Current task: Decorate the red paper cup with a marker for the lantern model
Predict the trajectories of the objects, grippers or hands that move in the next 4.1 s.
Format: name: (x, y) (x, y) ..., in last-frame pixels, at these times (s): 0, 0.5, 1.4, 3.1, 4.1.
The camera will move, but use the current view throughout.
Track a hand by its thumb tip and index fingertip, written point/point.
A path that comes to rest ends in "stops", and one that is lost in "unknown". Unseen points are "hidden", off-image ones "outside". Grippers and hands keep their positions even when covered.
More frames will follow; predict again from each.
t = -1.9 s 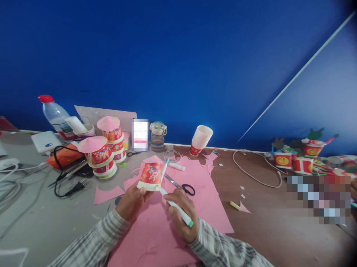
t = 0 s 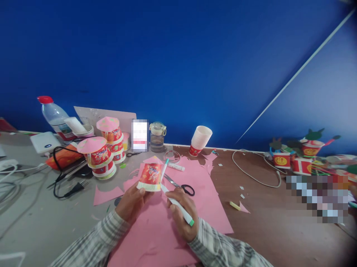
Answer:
red paper cup lantern with pink roof: (151, 174) (147, 173) (142, 169) (141, 175) (143, 175)
white marker with green end: (178, 205) (178, 195) (171, 187) (173, 186) (159, 209)
yellow marker cap: hidden hidden hidden (126, 174) (139, 190)
right hand: (173, 204)/(166, 195) (173, 195)/(170, 183) (162, 195)/(170, 177) (166, 193)/(170, 177) (161, 222)/(153, 219)

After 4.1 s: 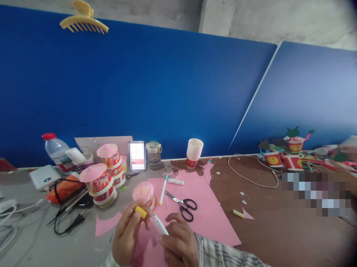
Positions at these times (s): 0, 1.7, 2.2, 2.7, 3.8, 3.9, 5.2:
white marker with green end: (162, 229) hidden (186, 186) (176, 186) hidden hidden (167, 189)
white marker with yellow end: (163, 191) (163, 191) (163, 191) (163, 191) (162, 198) (162, 198) (176, 196)
yellow marker cap: (141, 212) hidden (182, 172) (171, 176) (167, 179) stops
teal marker cap: (166, 178) (166, 178) (166, 178) (166, 178) hidden hidden (161, 218)

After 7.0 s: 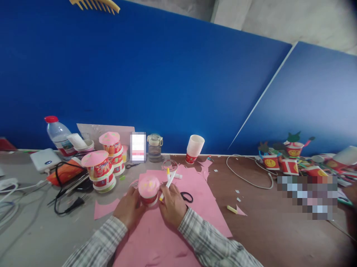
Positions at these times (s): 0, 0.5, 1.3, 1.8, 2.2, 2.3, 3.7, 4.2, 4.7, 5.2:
white marker with yellow end: (168, 185) (172, 185) (177, 189) (169, 212) (171, 206) (170, 207) (162, 216) (162, 217) (161, 219) (161, 220)
right hand: (163, 200)/(157, 189) (164, 199)/(158, 187) (165, 201)/(161, 195) (164, 220)/(160, 215) (165, 208)/(160, 200) (163, 206)/(160, 200) (156, 219)/(152, 205) (155, 219)/(152, 206) (155, 219)/(151, 207) (155, 221)/(150, 209)

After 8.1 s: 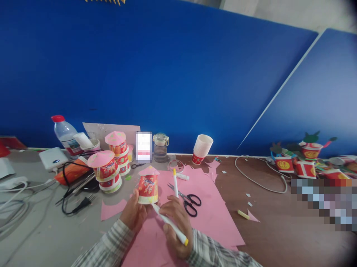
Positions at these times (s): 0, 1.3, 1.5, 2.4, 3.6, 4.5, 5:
white marker with yellow end: (171, 223) (172, 221) (174, 219) (170, 216) stops
right hand: (164, 223)/(159, 215) (168, 219)/(162, 210) (168, 217)/(164, 207) (164, 217)/(160, 207) stops

